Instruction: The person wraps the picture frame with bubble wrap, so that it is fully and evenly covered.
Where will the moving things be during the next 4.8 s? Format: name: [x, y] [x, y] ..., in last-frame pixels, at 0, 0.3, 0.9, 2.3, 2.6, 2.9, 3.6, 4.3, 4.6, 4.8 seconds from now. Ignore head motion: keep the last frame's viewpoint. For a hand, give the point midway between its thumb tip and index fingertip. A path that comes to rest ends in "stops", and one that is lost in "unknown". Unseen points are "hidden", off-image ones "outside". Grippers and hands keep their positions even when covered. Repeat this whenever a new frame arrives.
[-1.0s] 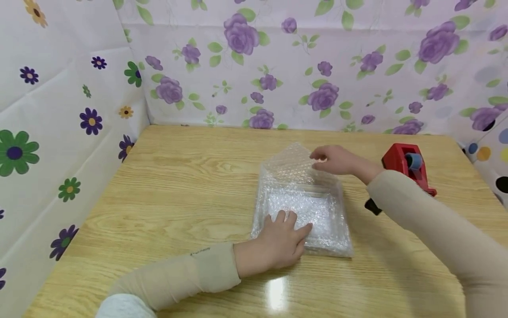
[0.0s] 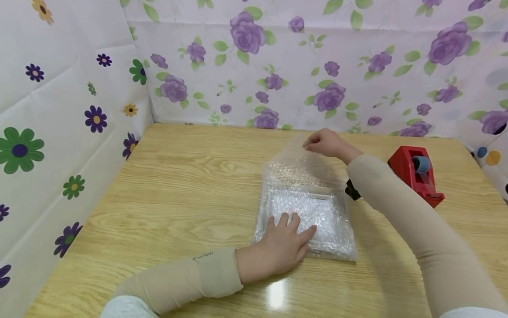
clear bubble wrap sheet: [306, 202] [306, 201] [305, 202] [306, 211] [306, 213] [306, 213] [303, 211] stops
left hand: [308, 234] [308, 233] [309, 227] [287, 222] [280, 220] [282, 216] [286, 217] [260, 173] [256, 180] [255, 183]
right hand: [301, 147] [304, 145] [307, 159] [305, 205] [304, 207] [302, 211] [301, 224] stops

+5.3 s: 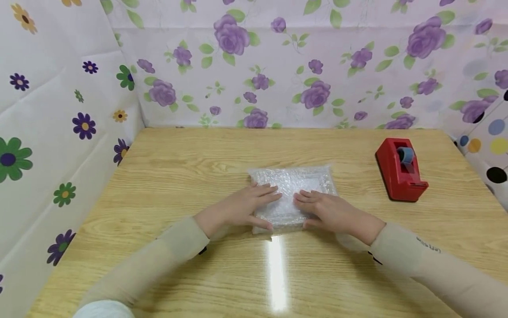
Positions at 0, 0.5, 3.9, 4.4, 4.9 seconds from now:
right hand: [295, 211] [300, 205] [420, 192] unknown

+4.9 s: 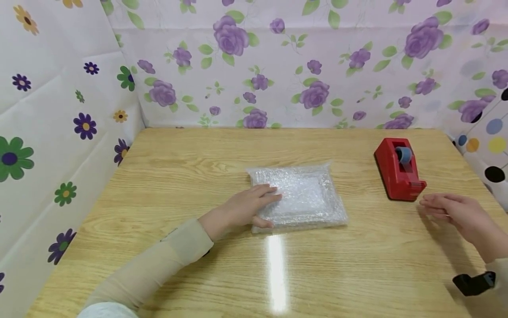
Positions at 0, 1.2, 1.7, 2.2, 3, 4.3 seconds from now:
strip of clear tape: hidden hidden [404, 199] [395, 198] [362, 199] [299, 213]

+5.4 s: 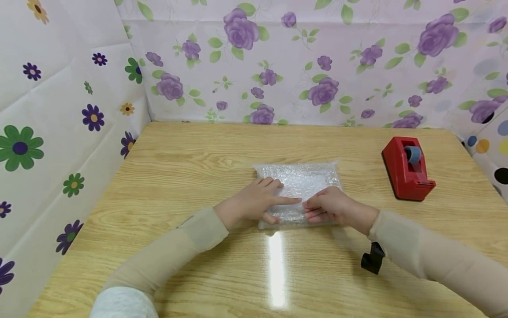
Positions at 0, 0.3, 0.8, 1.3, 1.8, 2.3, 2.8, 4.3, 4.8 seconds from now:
right hand: [299, 205] [301, 206] [311, 220] [299, 226] [299, 227] [300, 231] [300, 232] [297, 216] [297, 214]

